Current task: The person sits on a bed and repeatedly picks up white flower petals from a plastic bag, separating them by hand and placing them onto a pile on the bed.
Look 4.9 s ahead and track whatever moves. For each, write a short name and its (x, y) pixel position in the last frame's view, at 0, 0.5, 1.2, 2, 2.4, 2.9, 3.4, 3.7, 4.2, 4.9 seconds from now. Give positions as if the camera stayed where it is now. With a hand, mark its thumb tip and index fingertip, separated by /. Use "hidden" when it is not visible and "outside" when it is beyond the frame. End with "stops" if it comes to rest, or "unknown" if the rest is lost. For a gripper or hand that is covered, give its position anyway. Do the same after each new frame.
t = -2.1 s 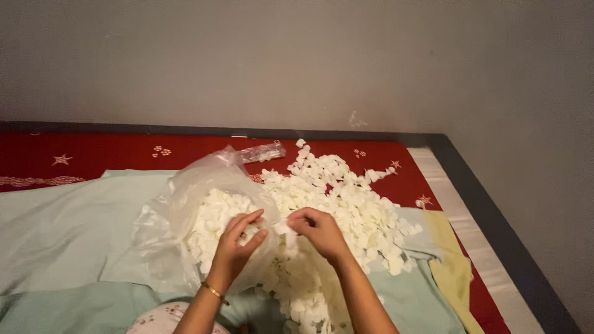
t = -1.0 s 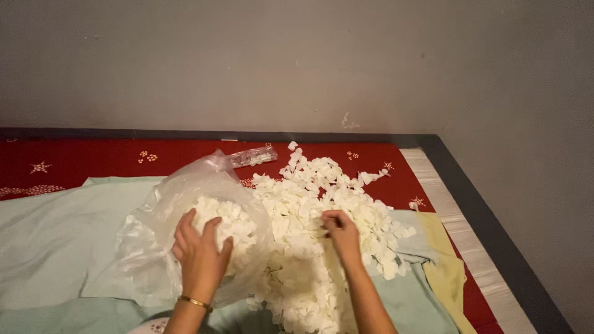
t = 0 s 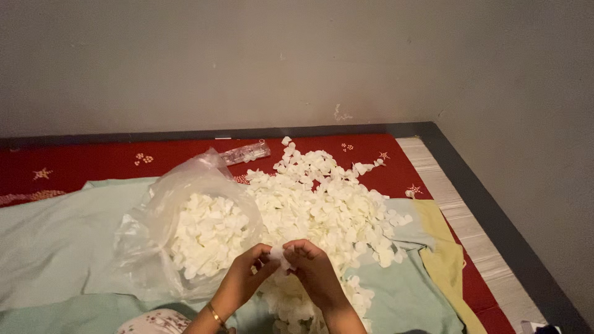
white petal: (277, 249) (287, 261) (275, 271) hidden hidden hidden hidden hidden hidden hidden
white petal: hidden hidden hidden hidden hidden hidden (311, 259) (309, 262) (295, 276) (301, 272)
left hand: (275, 266)/(272, 256) (243, 249)/(236, 229) (267, 268)/(270, 255) (260, 255)/(260, 233) (220, 239)/(192, 207) (263, 258)/(262, 243) (223, 233)/(217, 215) (281, 274)/(279, 247) (269, 262)/(267, 263) (281, 277)/(277, 261)
right hand: (291, 248)/(285, 249) (295, 247)/(281, 249) (278, 257)/(259, 263) (269, 248)/(269, 245) (300, 228)/(308, 222) (272, 252)/(274, 253) (314, 264)/(312, 254) (305, 265)/(304, 262) (289, 279)/(289, 277) (295, 275)/(295, 272)

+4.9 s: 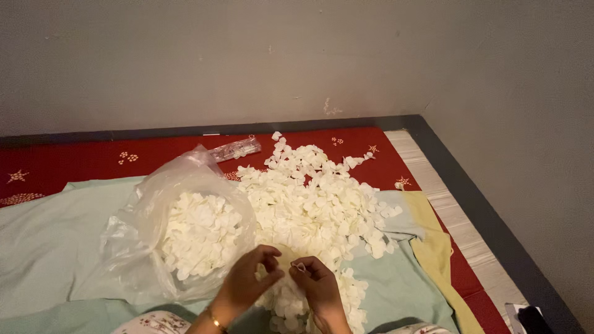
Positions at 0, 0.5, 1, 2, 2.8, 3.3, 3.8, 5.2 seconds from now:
bunch of white petals: hidden hidden hidden hidden hidden (326, 260) (321, 274) (305, 274)
left hand: (280, 273)/(276, 256) (224, 234)/(223, 229) (270, 266)/(264, 265) (226, 220)/(222, 216) (218, 213)/(206, 196) (295, 271)/(287, 254) (291, 274)/(284, 271) (264, 255)/(262, 251)
right hand: (294, 269)/(293, 267) (300, 267)/(299, 265) (304, 258)/(302, 259) (297, 240)/(280, 241) (323, 203)/(324, 194) (319, 260)/(319, 251) (328, 265)/(324, 258) (313, 277)/(308, 268)

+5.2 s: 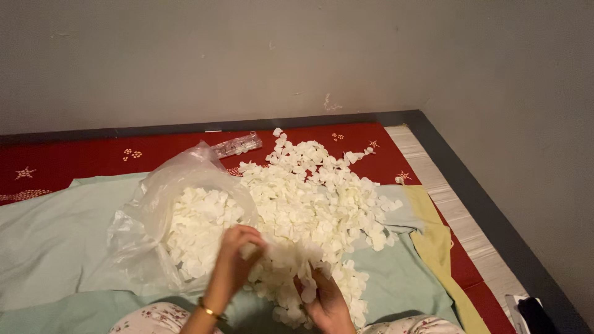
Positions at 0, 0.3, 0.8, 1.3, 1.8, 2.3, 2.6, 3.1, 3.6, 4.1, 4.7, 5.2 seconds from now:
bunch of white petals: (307, 267) (310, 266) (294, 286) (296, 286) (297, 286) (303, 284) (304, 287) (307, 284) (313, 282) (310, 281) (315, 275) (315, 276)
left hand: (267, 247)/(265, 243) (213, 227)/(197, 220) (278, 259)/(273, 257) (233, 230)/(221, 209) (272, 260)/(268, 258) (225, 224)/(219, 215) (282, 288)/(282, 269) (281, 275)/(275, 271) (231, 230)/(216, 215) (303, 285)/(294, 274) (230, 235)/(223, 223) (296, 288)/(294, 272)
right hand: (315, 269)/(310, 261) (319, 271)/(315, 263) (286, 286)/(286, 268) (288, 284)/(288, 274) (288, 283)/(287, 274) (295, 281)/(292, 273) (302, 303)/(296, 280) (308, 272)/(301, 264) (314, 272)/(303, 260) (309, 275)/(306, 260) (311, 271)/(312, 261) (309, 270)/(310, 260)

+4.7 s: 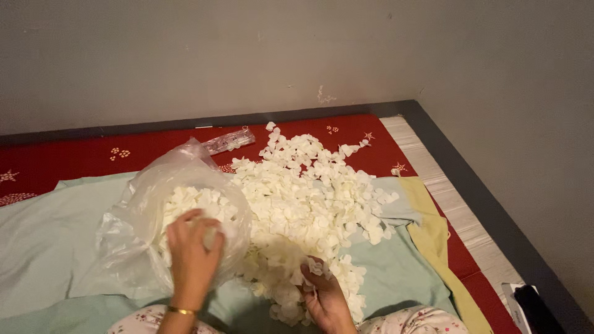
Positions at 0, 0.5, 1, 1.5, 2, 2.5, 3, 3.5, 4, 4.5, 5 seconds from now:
left hand: (222, 237)/(214, 225) (292, 290)/(290, 273) (278, 259)/(277, 260) (192, 219)/(193, 217) (286, 270)/(277, 248) (277, 258)/(276, 256) (273, 259)/(274, 257) (240, 243)/(243, 235) (198, 223)/(187, 206) (289, 277)/(279, 268) (277, 263)/(271, 265)

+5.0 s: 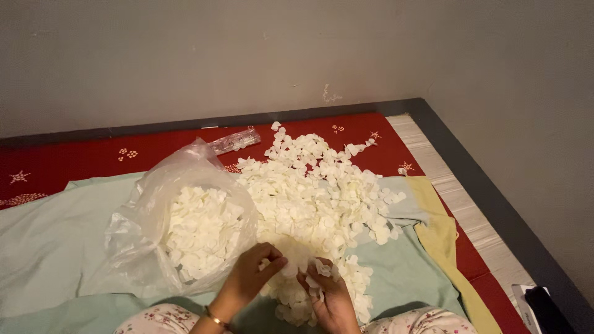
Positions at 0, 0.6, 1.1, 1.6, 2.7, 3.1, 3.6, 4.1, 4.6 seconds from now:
bunch of white petals: (317, 275) (315, 275) (316, 276) (321, 275) (323, 275) (314, 275) (314, 274) (314, 276) (300, 287)
left hand: (283, 263)/(277, 265) (256, 238)/(247, 225) (278, 253)/(274, 254) (236, 233)/(232, 227) (278, 260)/(275, 258) (286, 268)/(282, 262) (273, 252)/(272, 251) (217, 230)/(216, 224) (293, 278)/(286, 273)
right hand: (314, 270)/(314, 262) (308, 271)/(308, 265) (309, 270)/(310, 265) (315, 268)/(315, 261) (321, 269)/(321, 260) (302, 270)/(304, 258) (303, 270)/(305, 265) (306, 271)/(308, 266) (284, 289)/(290, 284)

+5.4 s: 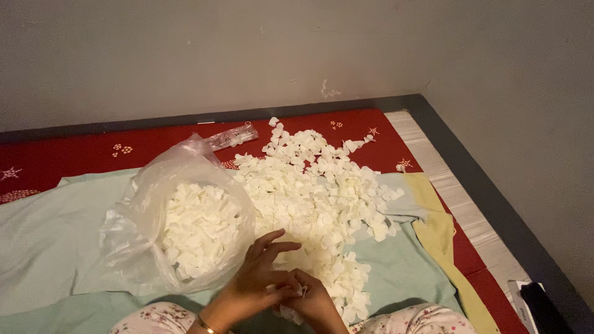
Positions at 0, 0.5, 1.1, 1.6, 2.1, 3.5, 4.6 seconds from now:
left hand: (293, 296)/(290, 291) (221, 226)/(216, 217) (288, 283)/(279, 282) (221, 226)/(217, 221) (278, 294)/(285, 270) (219, 230)/(217, 222) (237, 241)/(241, 229)
right hand: (280, 297)/(278, 283) (279, 299)/(283, 291) (277, 299)/(282, 284) (279, 297)/(284, 284) (280, 296)/(284, 269) (288, 286)/(290, 276) (290, 286)/(291, 273)

